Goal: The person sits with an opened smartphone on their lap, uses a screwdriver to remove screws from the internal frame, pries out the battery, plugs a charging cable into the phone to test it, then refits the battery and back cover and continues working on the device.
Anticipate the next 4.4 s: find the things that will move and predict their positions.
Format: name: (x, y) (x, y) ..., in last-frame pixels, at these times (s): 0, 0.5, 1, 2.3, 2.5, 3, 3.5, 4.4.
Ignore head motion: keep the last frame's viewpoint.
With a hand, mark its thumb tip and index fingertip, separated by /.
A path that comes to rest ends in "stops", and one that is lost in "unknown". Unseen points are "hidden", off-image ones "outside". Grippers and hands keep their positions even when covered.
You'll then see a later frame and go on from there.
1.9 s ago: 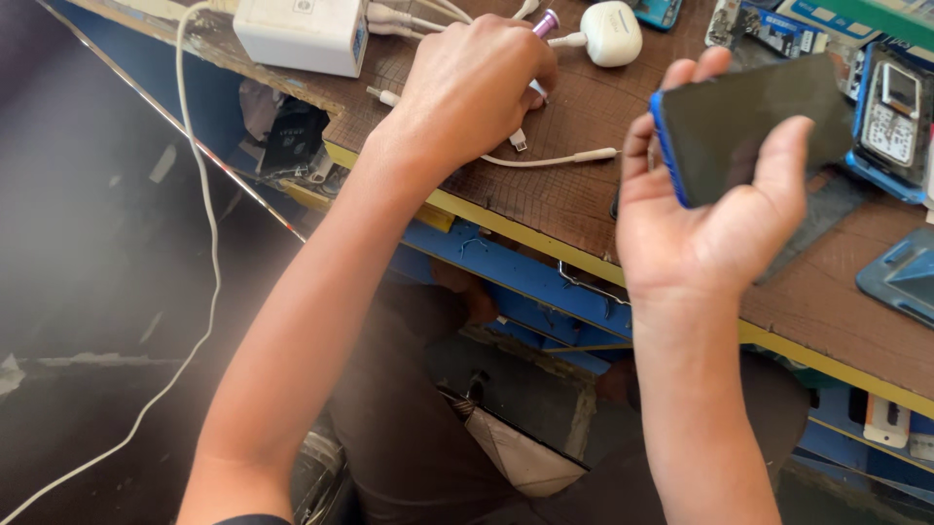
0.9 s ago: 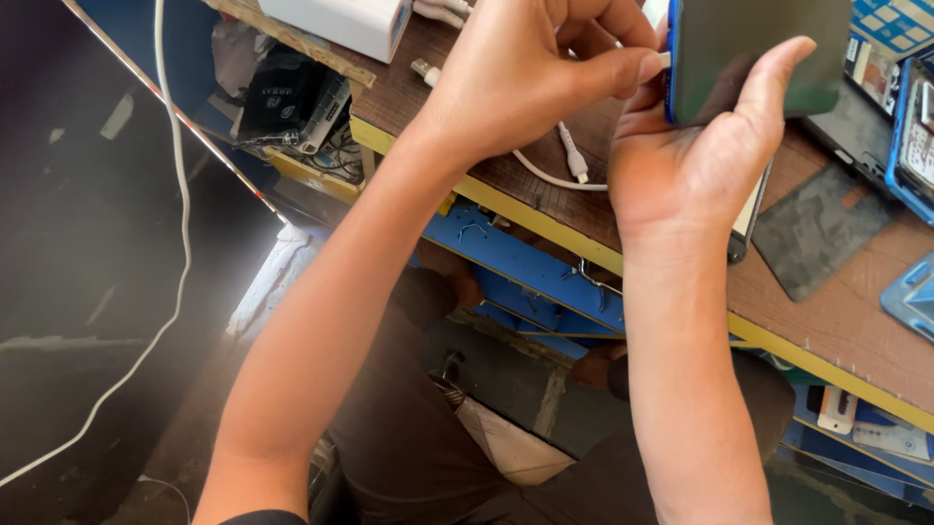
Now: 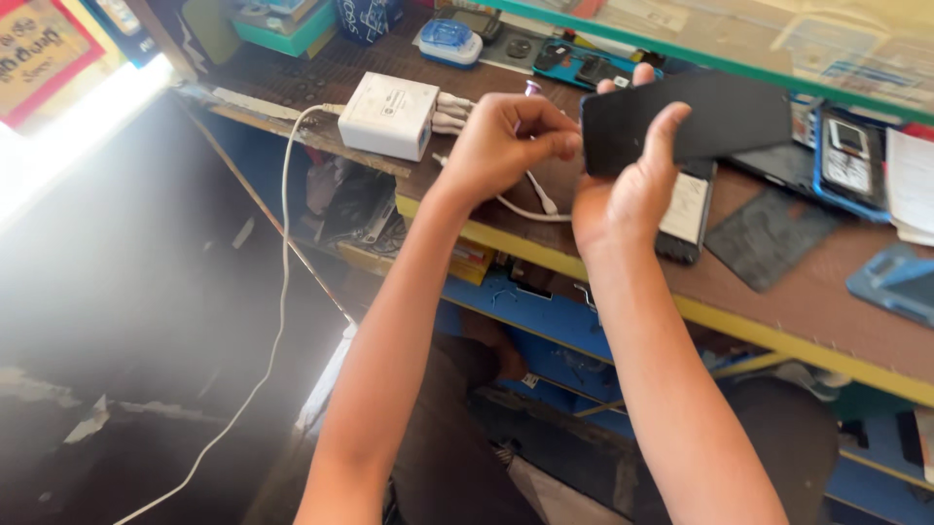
blue-edged smartphone: (686, 122) (670, 138) (671, 140) (670, 157) (672, 154) (667, 151) (668, 150) (668, 158)
small purple screwdriver: (530, 92) (523, 114) (522, 113) (522, 124) (524, 125) (524, 124) (525, 124) (538, 131)
left hand: (579, 140)/(576, 135) (583, 154)/(577, 134) (598, 160)/(594, 137) (592, 176)/(575, 157) (595, 175)/(578, 156) (588, 176)/(572, 159) (587, 178)/(575, 160) (571, 176)/(566, 155)
right hand: (689, 109)/(658, 73) (664, 101)/(644, 53) (752, 108)/(681, 59) (770, 119)/(675, 65) (776, 118)/(679, 65) (802, 158)/(671, 74) (797, 161)/(669, 72) (788, 159)/(681, 84)

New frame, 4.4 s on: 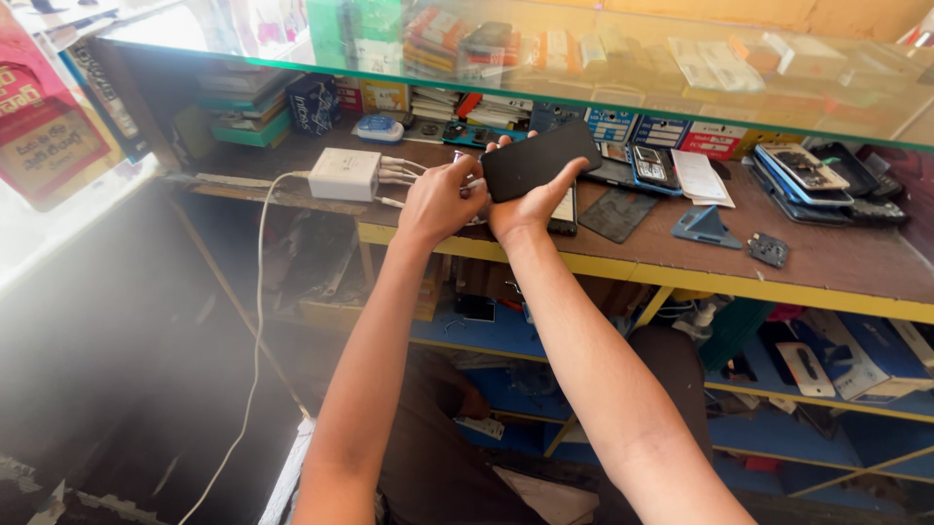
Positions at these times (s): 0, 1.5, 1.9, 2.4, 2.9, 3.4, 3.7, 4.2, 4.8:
blue-edged smartphone: (540, 159) (637, 487) (626, 475) (631, 479) (636, 479) (683, 443) (700, 453) (704, 451) (714, 455)
blue gradient phone back cover with grey inside: (617, 213) (617, 213) (617, 213) (617, 213) (617, 213) (617, 213) (617, 213) (663, 246) (662, 408)
small purple screwdriver: (457, 159) (547, 451) (553, 456) (561, 463) (565, 453) (572, 308) (605, 233) (611, 253) (590, 360)
left hand: (485, 184)/(479, 173) (616, 491)/(596, 448) (603, 493)/(616, 491) (599, 468)/(609, 459) (608, 464)/(615, 452) (617, 341)/(607, 313) (638, 290)/(613, 231) (642, 275)/(637, 270) (600, 423)/(601, 424)
right hand: (600, 143)/(535, 117) (644, 508)/(614, 474) (617, 503)/(655, 436) (666, 506)/(652, 439) (657, 510)/(634, 463) (703, 475)/(682, 432) (717, 483)/(696, 436) (719, 481)/(702, 431) (714, 482)/(712, 421)

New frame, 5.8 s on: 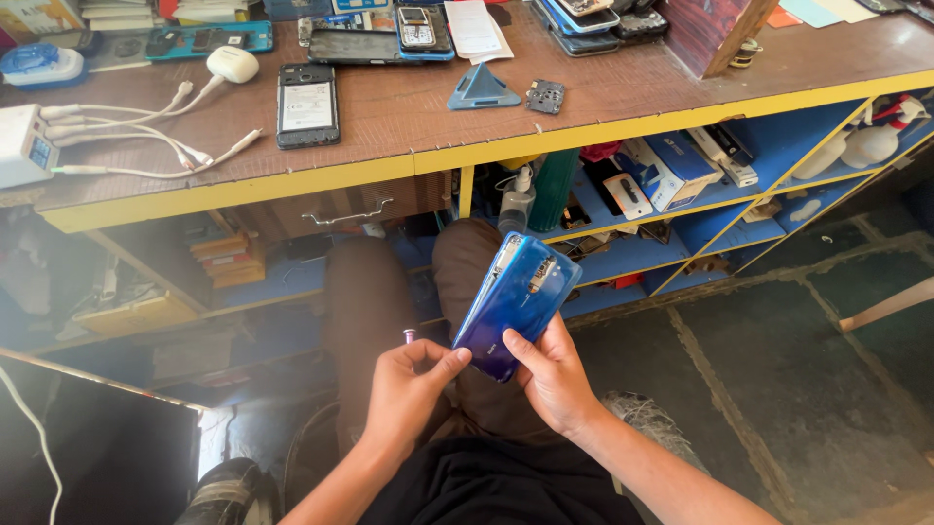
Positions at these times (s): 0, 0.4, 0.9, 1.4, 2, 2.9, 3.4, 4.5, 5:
blue-edged smartphone: (508, 303) (513, 307) (521, 315) (523, 309) (520, 310) (512, 284) (509, 265) stops
blue gradient phone back cover with grey inside: (518, 309) (509, 305) (505, 302) (376, 103) (393, 108) (396, 108) (462, 241) (509, 258) (509, 267)
small purple screwdriver: (410, 341) (409, 350) (404, 345) (309, 161) (386, 147) (394, 139) hidden (400, 286) (413, 290)
left hand: (464, 354)/(459, 368) (451, 350)/(451, 361) (446, 339)/(451, 350) (359, 158)/(353, 150) (391, 158)/(393, 151) (406, 161)/(398, 144) (408, 263)/(398, 249) (457, 282)/(441, 271) (479, 303)/(443, 273)
right hand: (510, 333)/(512, 290) (513, 335)/(520, 288) (524, 321)/(516, 289) (534, 312)/(526, 284) (532, 313)/(520, 285) (552, 284)/(531, 252) (551, 255)/(503, 233) (520, 262)/(518, 237) (519, 265)/(520, 245)

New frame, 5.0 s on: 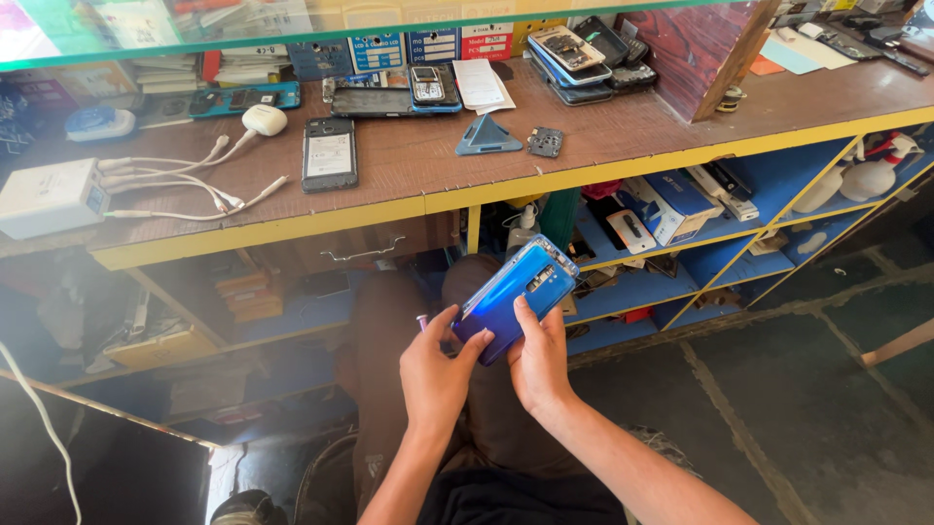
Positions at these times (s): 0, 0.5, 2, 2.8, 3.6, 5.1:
blue-edged smartphone: (514, 296) (535, 301) (533, 376) (510, 407) (511, 409) (536, 412)
blue gradient phone back cover with grey inside: (515, 302) (431, 170) (416, 163) stops
small purple screwdriver: (423, 324) (357, 232) (448, 307) (422, 348) (433, 349) (429, 202)
small black motherboard cover plate: (544, 141) (544, 141) (526, 328) (495, 357) (495, 362) (533, 358)
left hand: (487, 336)/(452, 308) (391, 227)/(393, 215) (501, 326)/(500, 314) (478, 359)/(465, 340) (482, 394)/(475, 341) (466, 238)/(439, 193)
right hand: (524, 300)/(525, 280) (576, 293)/(543, 279) (563, 344)/(530, 346) (520, 373)/(499, 384) (523, 369)/(498, 384) (552, 348)/(527, 368)

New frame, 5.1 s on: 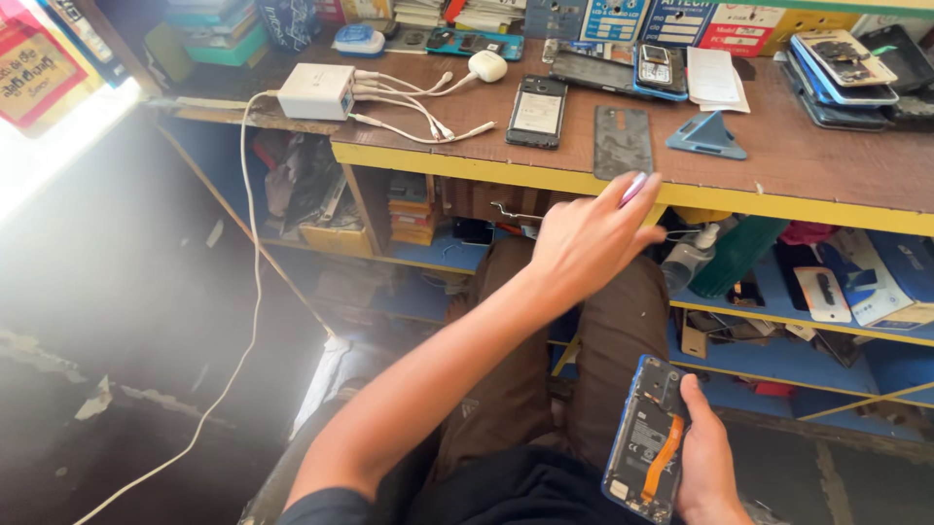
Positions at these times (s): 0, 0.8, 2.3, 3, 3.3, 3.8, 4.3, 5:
blue-edged smartphone: (648, 439) (628, 382) (629, 321) (635, 177) (625, 163) (624, 135) (618, 118) (617, 118)
blue gradient phone back cover with grey inside: (623, 143) (624, 338) (628, 319) (641, 180) (632, 167) hidden hidden hidden
small purple screwdriver: (632, 190) (506, 305) (532, 357) (544, 204) (624, 182) (648, 157) (630, 144) (467, 355)
left hand: (656, 238)/(646, 183) (552, 318)/(553, 309) (578, 367)/(577, 350) (604, 224)/(596, 192) (617, 206)/(631, 185) (633, 181)/(624, 185) (645, 203)/(621, 160) (490, 390)/(489, 381)
right hand: (691, 384)/(653, 391) (692, 369)/(665, 353) (626, 348)/(652, 294) (609, 227)/(648, 188) (623, 186)/(586, 184) (667, 228)/(621, 221) (725, 391)/(679, 380) (698, 419)/(681, 409)

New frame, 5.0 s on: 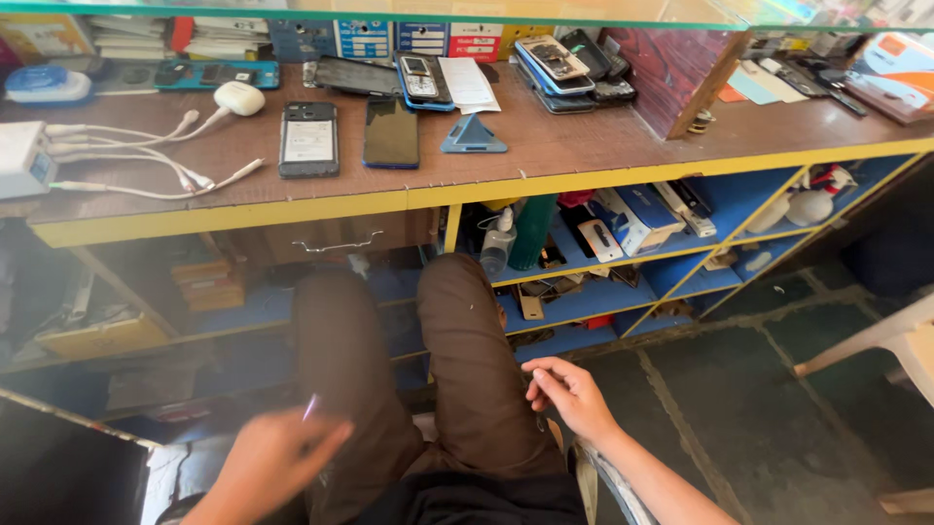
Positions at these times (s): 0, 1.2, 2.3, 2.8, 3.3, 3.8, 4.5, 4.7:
small purple screwdriver: (309, 410) (284, 442) (277, 463) (282, 457) (291, 449) (270, 350) (294, 108) (268, 107)
left hand: (345, 435)/(343, 426) (326, 425)/(303, 456) (310, 428)/(288, 457) (314, 425)/(292, 451) (322, 418)/(300, 444) (310, 367)/(304, 336) (336, 137)/(317, 128) (349, 146)/(315, 123)
right hand: (539, 376)/(526, 372) (540, 367)/(527, 367) (545, 351)/(533, 349) (543, 346)/(532, 344) (543, 344)/(533, 342) (540, 347)/(530, 343) (538, 358)/(525, 353) (535, 359)/(522, 353)

